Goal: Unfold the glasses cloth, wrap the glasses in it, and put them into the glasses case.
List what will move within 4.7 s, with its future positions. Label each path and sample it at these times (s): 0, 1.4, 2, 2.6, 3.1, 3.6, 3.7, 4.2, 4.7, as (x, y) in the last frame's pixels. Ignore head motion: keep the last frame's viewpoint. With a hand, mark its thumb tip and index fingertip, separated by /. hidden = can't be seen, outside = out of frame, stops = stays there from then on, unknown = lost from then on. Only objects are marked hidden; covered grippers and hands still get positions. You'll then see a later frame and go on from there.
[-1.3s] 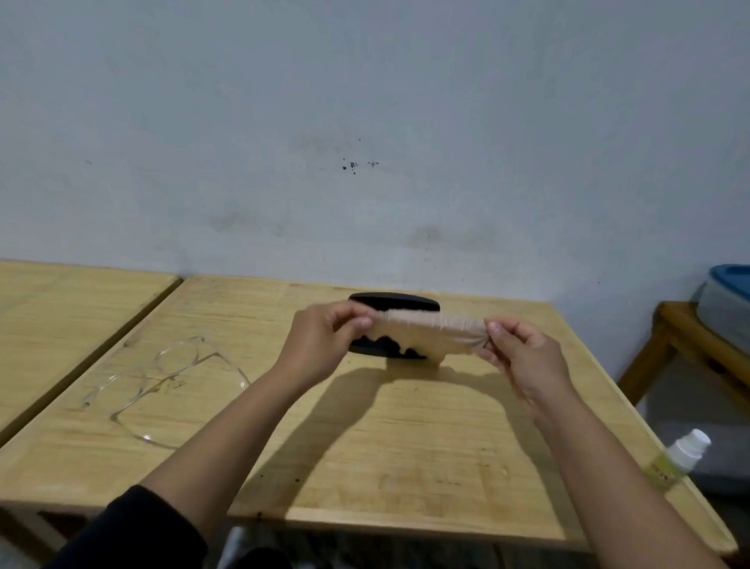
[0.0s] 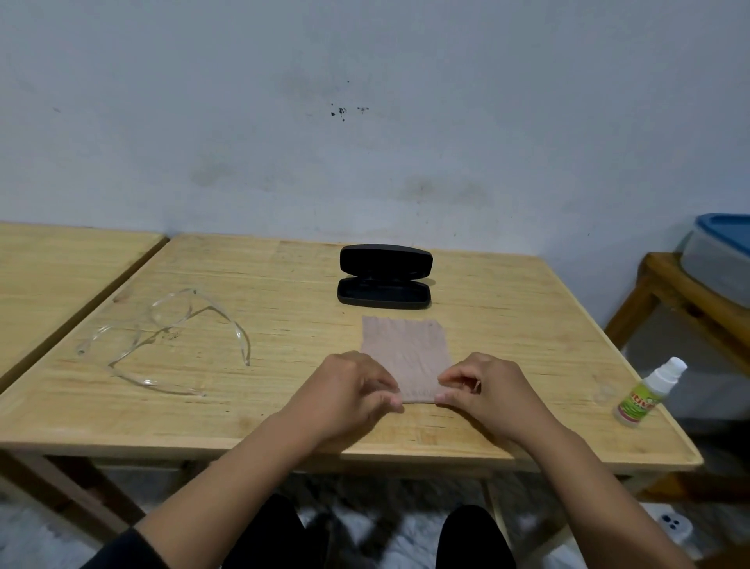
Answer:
beige glasses cloth: (407, 358) (402, 374) stops
clear-framed glasses: (152, 332) (152, 332) (163, 326) (273, 326) (408, 354) stops
left hand: (403, 395)/(399, 382) (254, 361)/(257, 340) (105, 376)/(116, 356) (207, 296)/(209, 281) (362, 313)/(369, 306) (362, 328)/(371, 322) (362, 329)/(371, 322) (363, 382)/(365, 361) (372, 394)/(372, 391)
right hand: (435, 391)/(436, 373) (336, 342)/(329, 338) (237, 318)/(212, 308) (329, 269)/(317, 261) (474, 314)/(469, 304) (471, 327)/(467, 316) (472, 328)/(467, 317) (464, 391)/(464, 368) (448, 405)/(447, 406)

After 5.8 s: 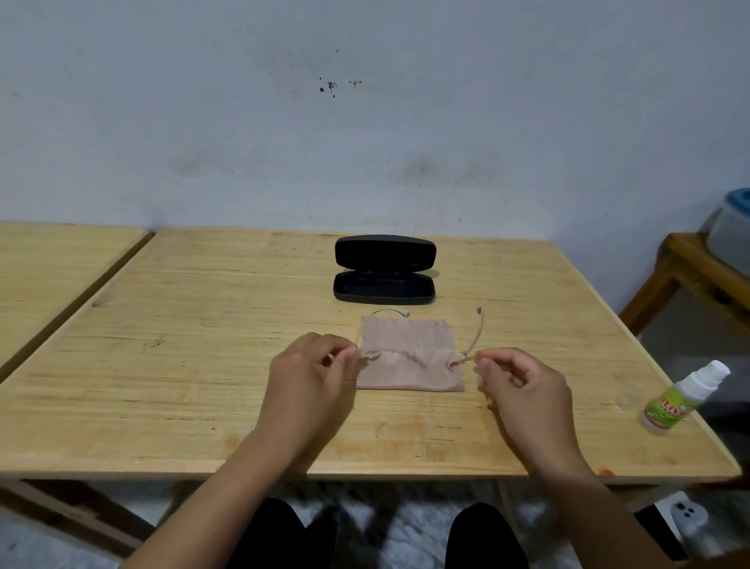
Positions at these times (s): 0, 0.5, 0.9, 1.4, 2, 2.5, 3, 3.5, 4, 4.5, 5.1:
beige glasses cloth: (409, 355) (409, 358) (410, 350) (410, 366) (414, 364) (414, 368) (412, 371) (408, 374) (410, 376) (415, 378) (406, 337)
clear-framed glasses: (410, 357) (410, 357) (410, 357) (410, 357) (410, 357) (410, 357) (410, 357) (411, 357) (406, 352) (416, 353) (405, 315)
left hand: (351, 348)/(353, 348) (372, 320)/(372, 311) (362, 305)/(366, 316) (345, 314)/(356, 324) (381, 347)/(379, 329) (376, 357)/(374, 354) (374, 371)/(371, 363) (350, 343)/(349, 325) (365, 331)/(374, 326) (376, 345)/(379, 332) (368, 307)/(372, 306)
right hand: (484, 358)/(475, 353) (444, 330)/(442, 322) (455, 320)/(448, 321) (472, 321)/(459, 323) (450, 349)/(450, 332) (454, 365)/(448, 359) (451, 380)/(445, 372) (478, 346)/(473, 333) (444, 355)/(440, 348) (449, 346)/(446, 345) (439, 314)/(432, 311)

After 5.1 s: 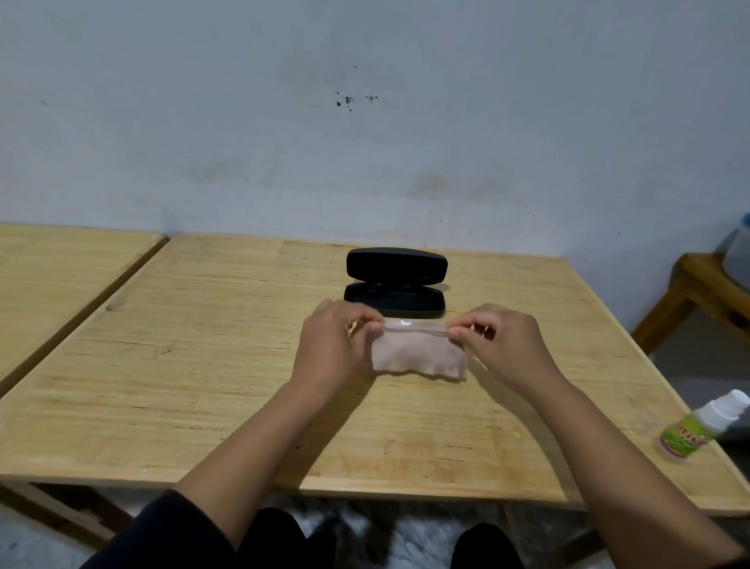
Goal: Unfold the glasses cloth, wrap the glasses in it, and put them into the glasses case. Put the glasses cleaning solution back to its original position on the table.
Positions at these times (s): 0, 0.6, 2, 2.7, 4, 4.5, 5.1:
beige glasses cloth: (417, 353) (401, 290) (398, 299) hidden hidden hidden hidden
clear-framed glasses: (416, 330) (401, 275) (397, 287) hidden hidden hidden hidden
black glasses case: (396, 283) (396, 283) (396, 286) (395, 296) (385, 246) stops
left hand: (380, 322)/(383, 321) (364, 268)/(371, 268) (368, 307)/(351, 281) (366, 307)/(352, 286) (357, 248)/(348, 239) (357, 256)/(347, 247) (373, 262)/(353, 241)
right hand: (451, 331)/(445, 328) (430, 275)/(427, 275) (445, 257)/(443, 253) (446, 296)/(441, 286) (420, 254)/(429, 245) (414, 268)/(430, 246) (431, 276)/(447, 257)

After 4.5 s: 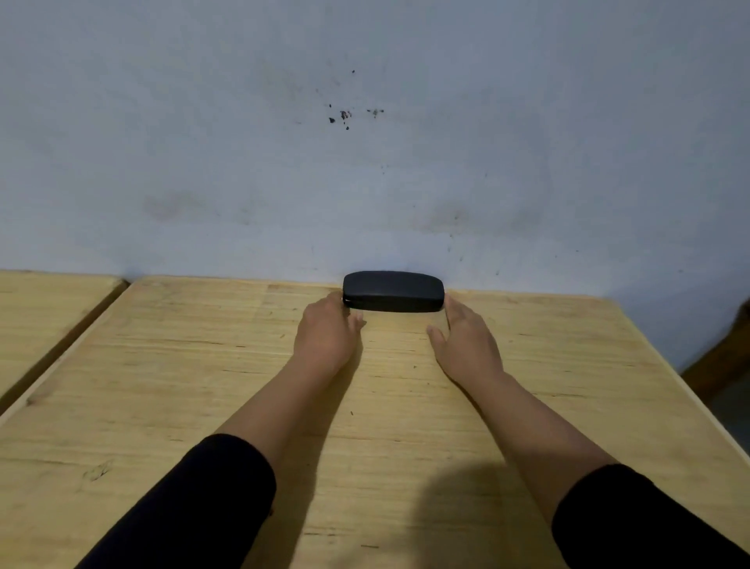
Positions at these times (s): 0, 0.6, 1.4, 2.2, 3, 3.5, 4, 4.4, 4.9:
small spray bottle with green label: hidden outside outside outside outside outside outside (704, 493) (499, 306)
small clear bottle cap: hidden hidden hidden outside outside outside outside (719, 448) (506, 278)
left hand: (359, 310)/(346, 296) (382, 341)/(354, 307) outside/(709, 486) outside outside (733, 559)/(697, 492) (719, 550)/(690, 491) (529, 415)/(508, 386) (441, 376)/(419, 346)
right hand: (430, 322)/(449, 291) (461, 361)/(480, 325) outside outside outside outside outside (679, 488)/(726, 422) (497, 316)/(506, 268)

